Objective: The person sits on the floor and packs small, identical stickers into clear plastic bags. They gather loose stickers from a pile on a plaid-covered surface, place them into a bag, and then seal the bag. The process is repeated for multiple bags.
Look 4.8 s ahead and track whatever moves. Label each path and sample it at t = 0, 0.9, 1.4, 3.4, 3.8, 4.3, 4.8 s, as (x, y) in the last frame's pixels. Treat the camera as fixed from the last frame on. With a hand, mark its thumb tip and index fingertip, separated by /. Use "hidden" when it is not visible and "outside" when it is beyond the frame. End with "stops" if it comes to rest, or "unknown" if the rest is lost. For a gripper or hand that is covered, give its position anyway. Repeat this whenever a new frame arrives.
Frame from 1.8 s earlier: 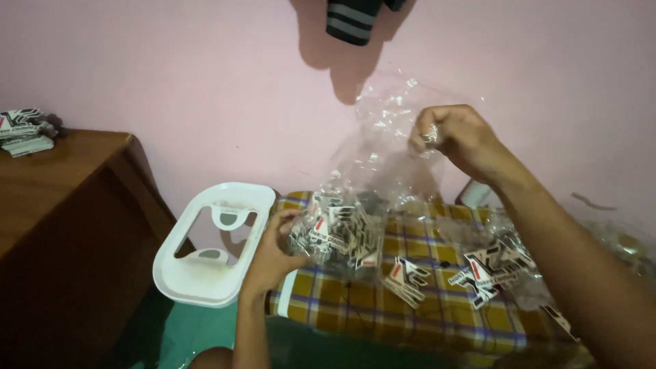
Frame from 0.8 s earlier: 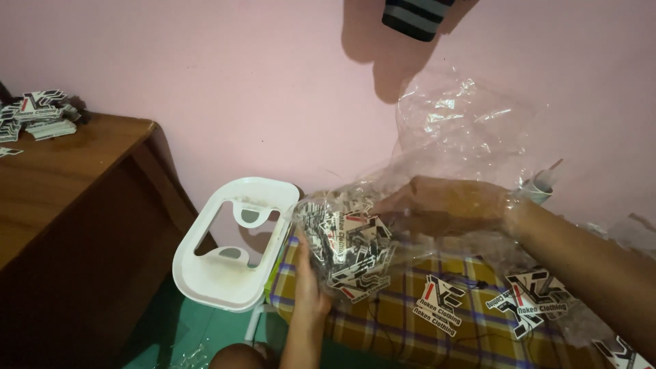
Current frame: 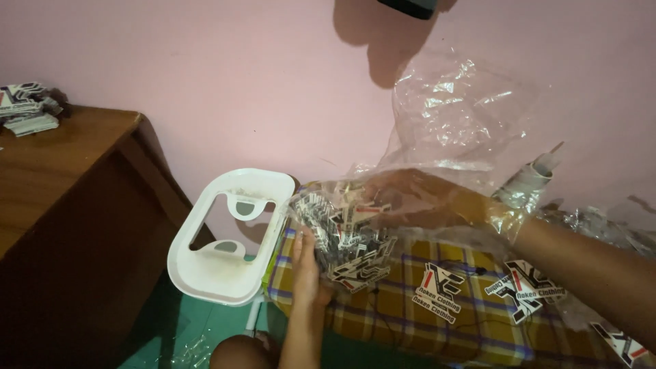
large clear plastic bag of stickers: (346, 234) (326, 223) (337, 230) (337, 243) (329, 246) (327, 243) (320, 242)
handful of logo stickers: hidden (522, 201) (439, 289) (432, 296) stops
left hand: (306, 231)/(301, 227) (280, 229)/(298, 216) (284, 235)/(287, 231) (297, 253)/(289, 237) (271, 260)/(304, 235) (278, 253)/(302, 233) (279, 244)/(298, 232)
right hand: (372, 217)/(352, 203) (538, 209)/(537, 176) (446, 294)/(427, 265) (376, 252)/(354, 214) (363, 241)/(362, 216) (390, 225)/(356, 221) (384, 238)/(354, 250)

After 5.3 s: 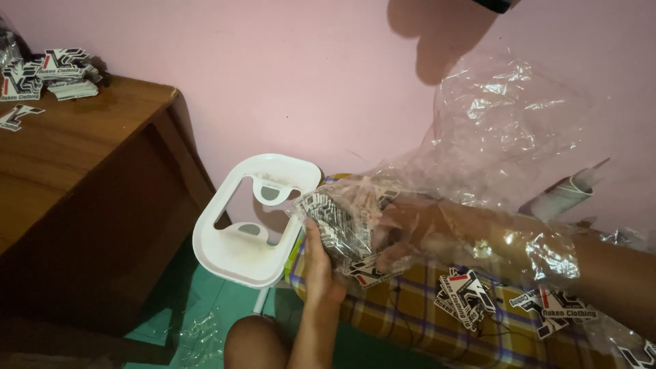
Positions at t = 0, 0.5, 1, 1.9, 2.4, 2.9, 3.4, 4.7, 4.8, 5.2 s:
large clear plastic bag of stickers: (351, 228) (351, 229) (363, 225) (351, 221) (372, 231) (372, 230) (374, 230) (374, 241) (373, 244) (364, 244)
left hand: (305, 221)/(311, 221) (309, 212)/(316, 222) (307, 218)/(315, 218) (293, 231)/(309, 226) (315, 224)/(329, 214) (324, 218)/(341, 213) (343, 225)/(341, 230) (374, 290)/(364, 215) (372, 289)/(361, 215) (357, 291)/(344, 211)
right hand: (389, 258)/(382, 254) (392, 276)/(390, 256) (413, 194)/(430, 200) (472, 287)/(473, 274) (511, 189)/(482, 184) (405, 248)/(389, 215) (405, 276)/(395, 230) (387, 282)/(382, 233) (388, 285)/(382, 235) (376, 283)/(371, 229)

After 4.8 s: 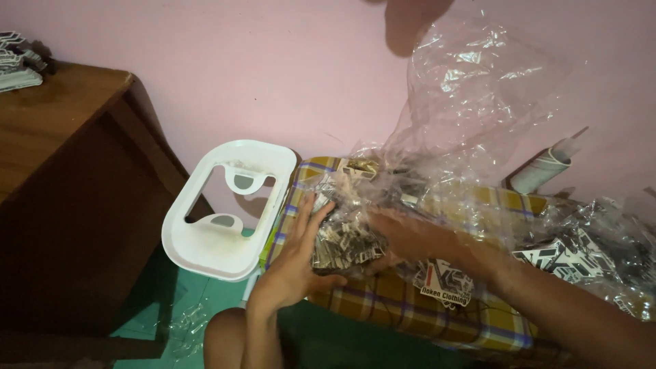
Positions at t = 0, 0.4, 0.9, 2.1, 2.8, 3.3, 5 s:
left hand: (348, 280)/(333, 204) (333, 283)/(315, 201) (325, 283)/(316, 202) (310, 213)/(314, 190) (304, 210)/(303, 188) (295, 204)/(306, 187) (579, 347)/(479, 255)
right hand: (365, 274)/(359, 222) (354, 273)/(348, 217) (347, 279)/(340, 220) (331, 218)/(342, 199) (349, 216)/(352, 218) (359, 216)/(360, 207) (588, 259)/(590, 243)

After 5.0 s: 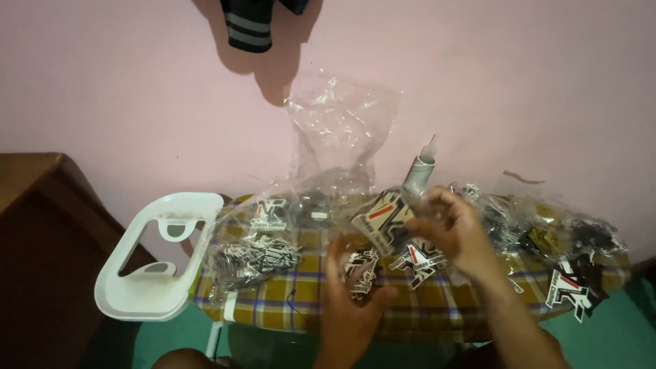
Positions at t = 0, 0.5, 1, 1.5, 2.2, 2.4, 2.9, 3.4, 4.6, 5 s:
small clear plastic bag of stacked stickers: (385, 220) (379, 261) (379, 268) (373, 278) (401, 299) (399, 315) (382, 305) (353, 306) (366, 254) (368, 235)
left hand: (388, 279)/(346, 238) (375, 265)/(369, 251) (363, 267)/(373, 255) (368, 282)/(363, 260) (385, 336)/(369, 271) (409, 339)/(394, 276) (388, 329)/(368, 268) (306, 315)/(348, 268) (328, 245)/(363, 243) (327, 229)/(355, 221)
right hand: (406, 222)/(413, 211) (431, 239)/(432, 236) (446, 246)/(436, 235) (456, 262)/(431, 263) (404, 319)/(409, 282) (403, 343)/(403, 293) (412, 309)/(422, 259) (429, 297)/(430, 263) (375, 272)/(384, 262) (391, 238)/(387, 239)

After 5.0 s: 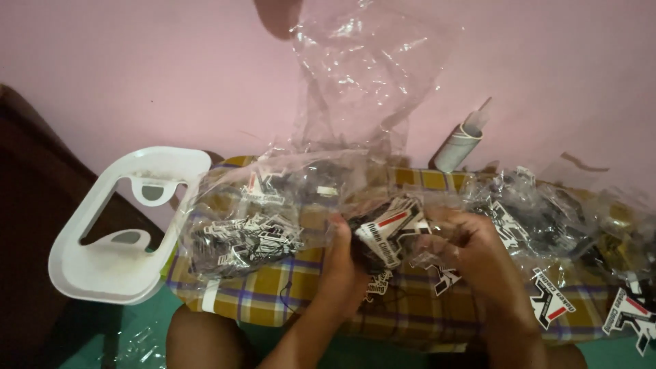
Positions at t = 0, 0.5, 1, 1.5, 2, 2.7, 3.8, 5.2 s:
small clear plastic bag of stacked stickers: (392, 232) (399, 242) (401, 253) (400, 254) (410, 249) (401, 263) (384, 261) (384, 252)
left hand: (340, 219)/(376, 210) (345, 226)/(382, 221) (351, 229)/(371, 221) (348, 227)/(377, 231) (337, 221)/(376, 225) (359, 233)/(390, 237) (362, 251)/(374, 236) (391, 269)/(366, 243)
right hand: (423, 240)/(415, 238) (433, 232)/(438, 246) (423, 253)/(414, 220) (423, 265)/(412, 224) (461, 238)/(454, 224) (448, 300)/(455, 271) (431, 277)/(423, 280) (414, 250)/(422, 207)

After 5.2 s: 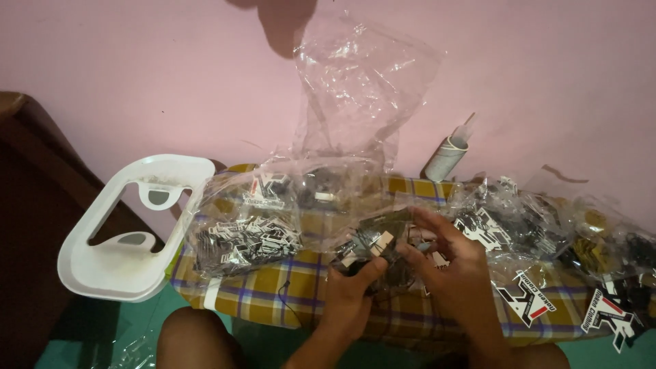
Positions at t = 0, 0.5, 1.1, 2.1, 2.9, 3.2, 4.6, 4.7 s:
small clear plastic bag of stacked stickers: (376, 251) (374, 259) (374, 248) (388, 239) (378, 232) (397, 238) (404, 268) (407, 273)
left hand: (382, 266)/(359, 244) (382, 267)/(370, 238) (354, 256)/(351, 228) (384, 266)/(357, 219) (368, 252)/(338, 227) (358, 253)/(359, 214) (403, 276)/(389, 235) (397, 280)/(397, 234)
right hand: (403, 248)/(410, 209) (392, 258)/(387, 232) (404, 276)/(414, 253) (438, 232)/(442, 232) (426, 255)/(415, 222) (383, 266)/(393, 224) (409, 262)/(395, 235) (411, 260)/(395, 243)

